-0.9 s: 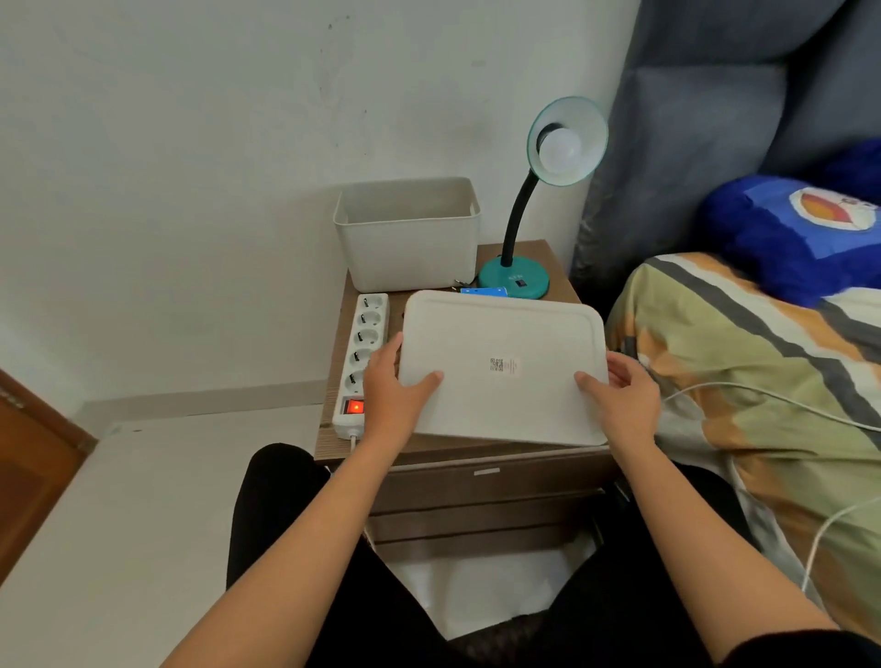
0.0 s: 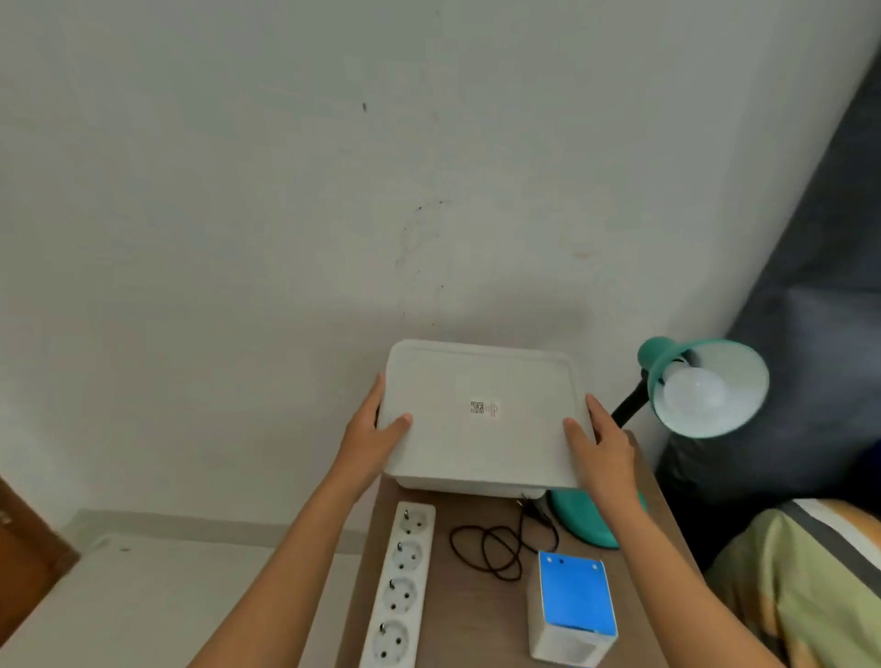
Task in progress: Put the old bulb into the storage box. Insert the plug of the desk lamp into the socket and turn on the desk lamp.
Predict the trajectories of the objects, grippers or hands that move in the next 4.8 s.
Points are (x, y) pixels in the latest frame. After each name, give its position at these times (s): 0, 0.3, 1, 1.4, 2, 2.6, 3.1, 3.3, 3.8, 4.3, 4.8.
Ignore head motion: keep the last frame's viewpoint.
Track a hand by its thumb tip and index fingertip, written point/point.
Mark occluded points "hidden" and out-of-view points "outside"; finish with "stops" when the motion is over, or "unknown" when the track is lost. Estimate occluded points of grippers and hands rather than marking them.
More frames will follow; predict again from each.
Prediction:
white storage box lid: (485, 413) (477, 399) (476, 389) stops
black lamp plug with cord: (531, 510) (531, 510) (531, 510) (531, 510) (531, 510) (530, 505) (524, 491) (472, 488) (418, 509) stops
left hand: (411, 410)/(388, 368) (416, 397)/(388, 363) (416, 383)/(406, 362) (416, 383)/(411, 365) (411, 454)/(408, 442) (440, 518)/(412, 499) (439, 542)/(397, 497) (435, 570)/(392, 520) (433, 576)/(389, 528) stops
right hand: (567, 418)/(587, 393) (552, 402)/(572, 385) (548, 388)/(566, 374) (545, 390)/(563, 377) (569, 467)/(558, 467) (533, 519)/(541, 508) (522, 499)/(524, 490) (472, 494)/(471, 484) (425, 507)/(417, 501) (426, 509)/(416, 501) (415, 518)/(411, 510)

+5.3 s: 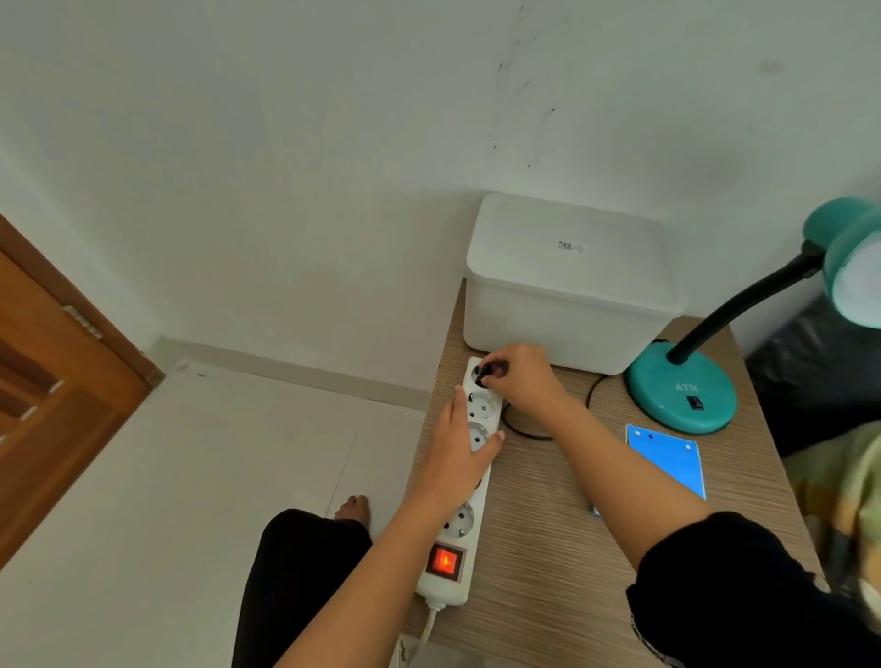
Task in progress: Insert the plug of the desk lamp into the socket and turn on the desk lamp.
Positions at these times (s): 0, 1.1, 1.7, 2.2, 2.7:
left hand: (504, 426)/(458, 379) (760, 424)/(721, 381) (686, 408)/(647, 375) stops
right hand: (484, 377)/(478, 369) (782, 423)/(798, 392) (697, 397)/(728, 370) stops

